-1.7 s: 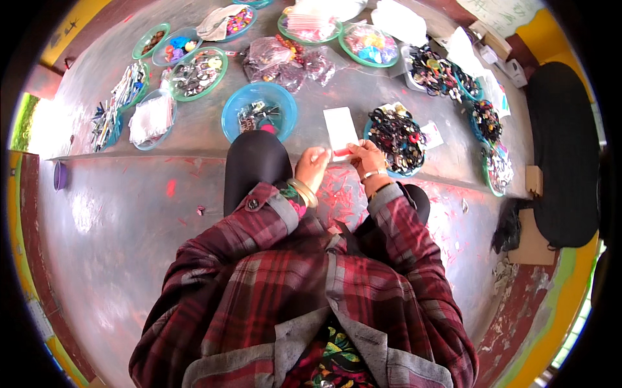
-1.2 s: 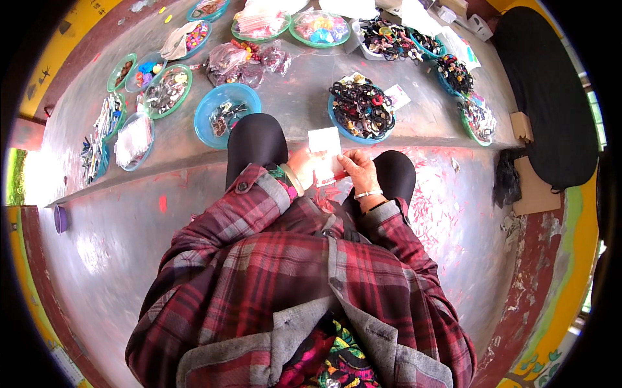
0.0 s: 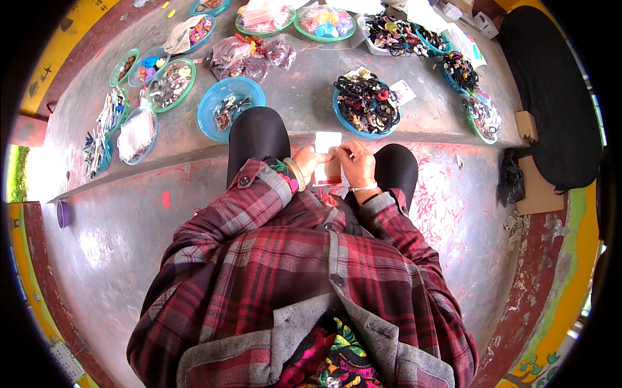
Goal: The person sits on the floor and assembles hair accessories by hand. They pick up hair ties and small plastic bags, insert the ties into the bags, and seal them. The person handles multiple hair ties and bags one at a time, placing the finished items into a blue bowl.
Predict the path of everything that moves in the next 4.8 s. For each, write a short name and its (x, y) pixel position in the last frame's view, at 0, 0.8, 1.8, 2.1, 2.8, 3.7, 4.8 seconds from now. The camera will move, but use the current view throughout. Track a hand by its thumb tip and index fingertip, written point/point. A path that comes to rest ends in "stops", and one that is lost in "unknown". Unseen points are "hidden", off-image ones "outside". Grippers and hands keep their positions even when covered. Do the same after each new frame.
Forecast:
stack of small plastic bags with red strip: (328, 158) (328, 158) (326, 161) (326, 164) (325, 171) (303, 108) (303, 108)
small clear plastic bag with red strip: hidden hidden hidden hidden (353, 156) (344, 135) (329, 135)
left hand: (332, 156)/(336, 151) (332, 155)/(335, 149) (331, 160)/(335, 153) (330, 171)/(338, 159) (326, 177)/(330, 171) (328, 136)/(332, 135) (322, 137)/(326, 141)
right hand: (339, 150)/(344, 147) (346, 147)/(349, 146) (339, 155)/(334, 150) (341, 156)/(340, 150) (366, 139)/(364, 140) (364, 138)/(360, 139) (328, 156)/(342, 136)

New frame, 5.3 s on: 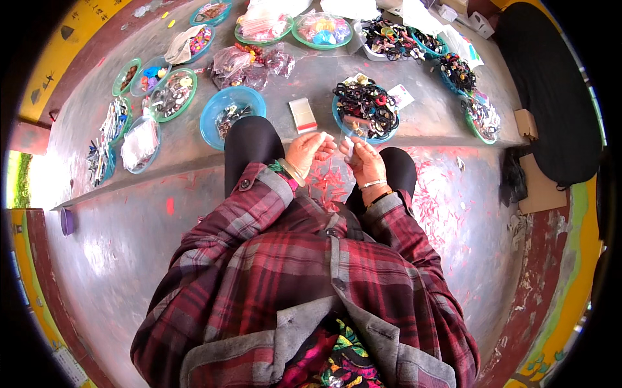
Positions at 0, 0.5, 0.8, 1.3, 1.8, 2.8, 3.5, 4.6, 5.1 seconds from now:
small clear plastic bag with red strip: (350, 138) (338, 138) (338, 143) (341, 140) (336, 138) (332, 142) (342, 137) (330, 142) (334, 148)
left hand: (321, 135)/(330, 140) (329, 144)/(331, 146) (332, 151)/(334, 153) (333, 152)/(337, 156) (331, 151)/(331, 155) (328, 146)/(332, 151) (332, 148)/(335, 152) (334, 152)/(338, 154) (331, 155)/(339, 157)
right hand: (358, 144)/(352, 138) (345, 153)/(342, 149) (344, 156)/(341, 155) (345, 155)/(346, 156) (342, 155)/(342, 157) (337, 161)/(336, 162) (344, 153)/(348, 157) (332, 162)/(341, 161) (353, 153)/(349, 154)

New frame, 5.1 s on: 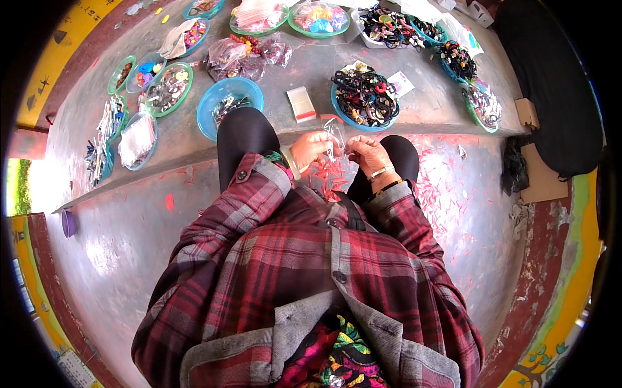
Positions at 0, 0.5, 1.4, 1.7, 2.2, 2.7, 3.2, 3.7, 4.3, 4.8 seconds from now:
small clear plastic bag with red strip: (333, 137) (343, 142) (338, 130) (340, 128) (341, 140) (339, 150) (339, 146) (337, 141) (337, 138) (335, 146)
left hand: (330, 144)/(338, 146) (333, 151)/(340, 151) (317, 128)/(319, 128) (326, 133)/(328, 134) (332, 142)/(332, 137) (333, 145)/(339, 141) (331, 142)/(336, 138) (327, 136)/(331, 136) stops
right hand: (353, 141)/(348, 142) (358, 134)/(359, 136) (367, 133)/(367, 130) (360, 134)/(356, 128) (356, 138)/(352, 135) (347, 147)/(341, 150) (352, 142)/(340, 144) (359, 137)/(343, 134) (360, 135)/(344, 133) (351, 141)/(333, 142)

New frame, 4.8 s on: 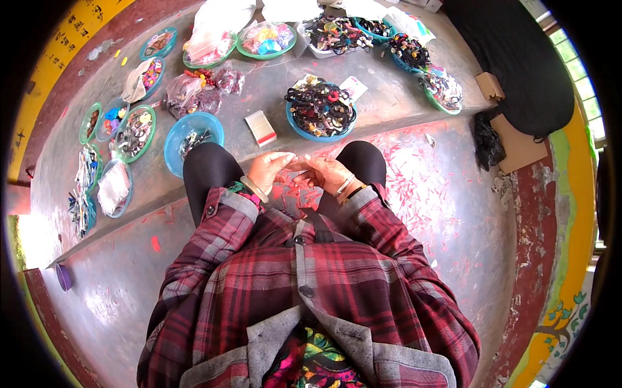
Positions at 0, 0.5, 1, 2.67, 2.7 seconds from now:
small clear plastic bag with red strip: (295, 164) (289, 163) (292, 162) (305, 140) (305, 141)
left hand: (287, 156)/(293, 155) (285, 155)/(289, 158) (281, 148)/(289, 153) (284, 150)/(286, 143) (285, 151)/(286, 142)
right hand: (309, 156)/(293, 160) (308, 156)/(296, 162) (314, 151)/(296, 159) (312, 153)/(312, 147) (311, 154)/(311, 148)

